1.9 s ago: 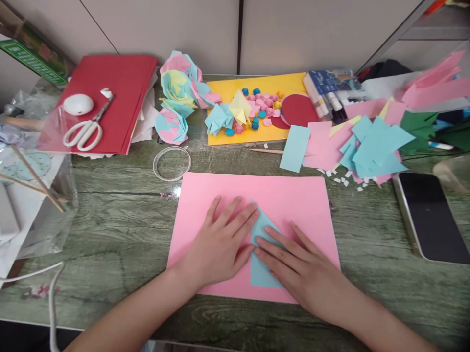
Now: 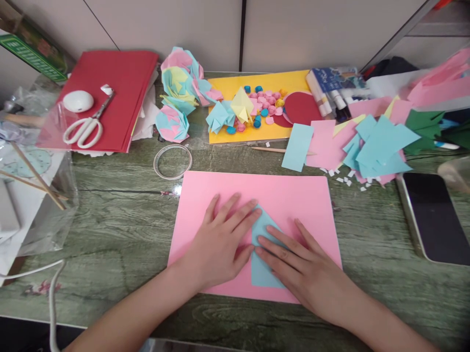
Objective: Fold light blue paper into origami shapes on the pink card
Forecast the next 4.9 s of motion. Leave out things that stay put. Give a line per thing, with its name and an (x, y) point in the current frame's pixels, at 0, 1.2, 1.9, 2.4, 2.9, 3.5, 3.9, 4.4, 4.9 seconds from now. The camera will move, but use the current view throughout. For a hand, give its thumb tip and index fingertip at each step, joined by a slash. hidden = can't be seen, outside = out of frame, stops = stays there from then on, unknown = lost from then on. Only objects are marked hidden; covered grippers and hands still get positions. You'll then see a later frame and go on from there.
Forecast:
folded light blue paper: (270, 252) (270, 252) (276, 261) (274, 269) (275, 273) (277, 275) (276, 272) (278, 273) (278, 275)
left hand: (254, 245)/(264, 213) (256, 240)/(263, 213) (259, 249)/(264, 216) (259, 255)/(263, 220) (259, 260)/(258, 213) (260, 262)/(261, 215) (261, 259)/(261, 214) (259, 257)/(261, 212) (258, 219)/(259, 217)
right hand: (282, 267)/(258, 254) (283, 268)/(257, 256) (295, 274)/(286, 243) (279, 252)/(272, 228) (267, 245)/(257, 230) (266, 253)/(255, 236) (277, 267)/(269, 252) (328, 326)/(308, 300) (336, 326)/(317, 307)

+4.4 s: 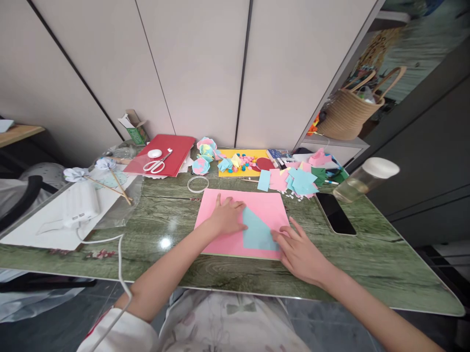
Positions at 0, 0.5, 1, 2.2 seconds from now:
left hand: (248, 228)/(248, 205) (246, 206)/(247, 210) (246, 206)/(242, 201) (249, 203)/(244, 198)
right hand: (283, 252)/(272, 240) (284, 245)/(276, 240) (262, 215)/(256, 211) (289, 244)/(276, 235)

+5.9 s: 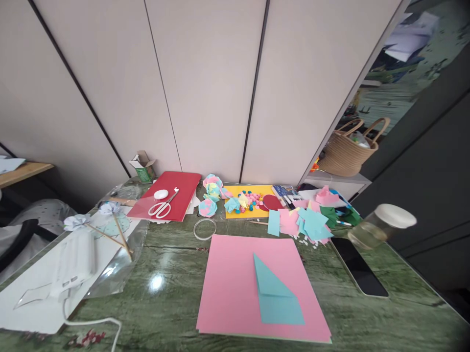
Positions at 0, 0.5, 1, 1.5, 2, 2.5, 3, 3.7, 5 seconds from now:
folded light blue paper: (274, 294) (274, 294) (274, 294) (276, 300) (272, 258) (255, 277) (266, 299) (260, 281) (264, 295)

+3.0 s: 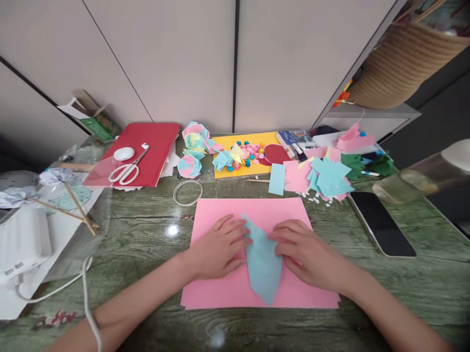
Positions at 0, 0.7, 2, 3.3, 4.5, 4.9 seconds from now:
folded light blue paper: (262, 260) (256, 241) (260, 257) (261, 257) (255, 252) (253, 253)
left hand: (247, 263)/(255, 243) (258, 288)/(255, 250) (235, 241)/(243, 223) (242, 243)/(248, 210) (241, 241)/(254, 231) (242, 242)/(250, 217)
right hand: (286, 254)/(279, 259) (282, 225)/(272, 214) (271, 266)/(260, 266) (284, 241)/(269, 236) (260, 272)/(245, 260) (263, 259)/(256, 252)

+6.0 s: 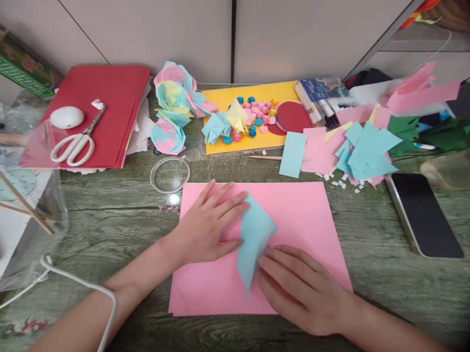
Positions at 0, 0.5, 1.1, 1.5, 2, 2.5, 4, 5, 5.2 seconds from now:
folded light blue paper: (254, 238) (249, 231) stops
left hand: (242, 243)/(251, 207) (234, 223)/(252, 207) (244, 248)/(254, 208) unknown
right hand: (270, 287)/(257, 281) (255, 282)/(243, 250) (251, 294)/(243, 250) (253, 289)/(243, 250) (253, 287)/(243, 249) unknown

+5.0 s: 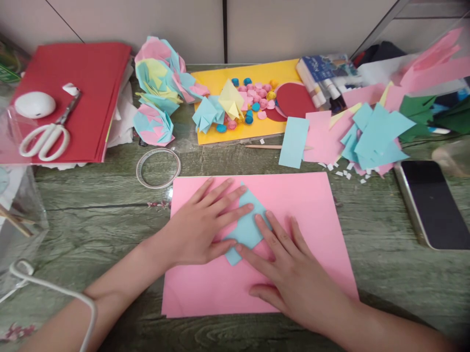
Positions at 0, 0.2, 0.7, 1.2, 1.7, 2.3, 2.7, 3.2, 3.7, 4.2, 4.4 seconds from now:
left hand: (237, 244)/(254, 209) (237, 244)/(257, 213) (236, 244)/(256, 212) (236, 223)/(251, 200) (237, 224)/(252, 205) (239, 237)/(253, 205) (241, 246)/(252, 205) (242, 249)/(258, 212) (242, 250)/(257, 213) (243, 250)/(257, 228) (243, 250)/(260, 228)

